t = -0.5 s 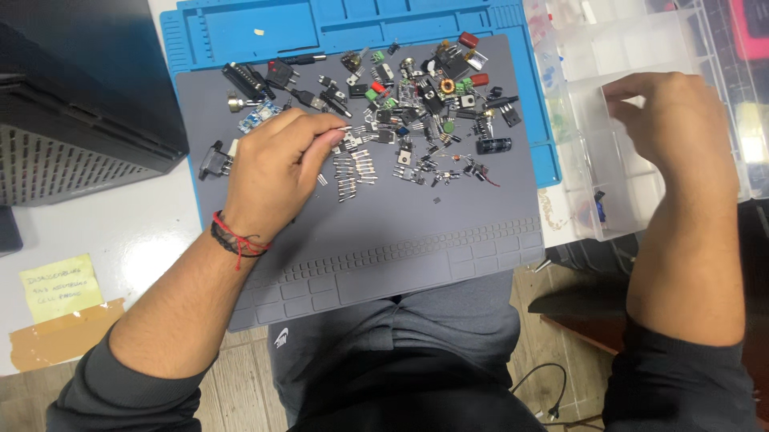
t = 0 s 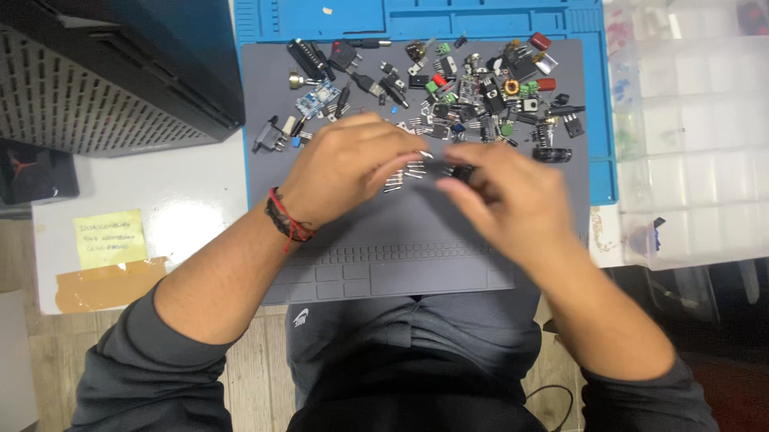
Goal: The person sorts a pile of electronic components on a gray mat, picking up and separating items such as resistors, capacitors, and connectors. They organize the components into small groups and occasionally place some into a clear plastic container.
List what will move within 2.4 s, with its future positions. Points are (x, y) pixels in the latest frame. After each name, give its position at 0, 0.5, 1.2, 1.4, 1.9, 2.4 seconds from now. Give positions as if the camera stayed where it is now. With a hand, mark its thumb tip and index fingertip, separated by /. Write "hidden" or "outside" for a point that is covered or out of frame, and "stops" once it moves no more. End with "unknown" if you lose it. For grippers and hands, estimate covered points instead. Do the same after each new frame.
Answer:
small glass fuse: (425, 154) (447, 152) (694, 127) hidden hidden hidden
left hand: (417, 160)/(426, 149) (417, 163)/(443, 145) (400, 137)/(418, 126) (363, 136)/(410, 107) (362, 135)/(398, 117) (378, 128)/(398, 124)
right hand: (438, 185)/(450, 154) (453, 153)/(456, 150) (716, 125)/(709, 119) (735, 124)/(729, 115) (423, 184)/(424, 169) (421, 183)/(420, 170)

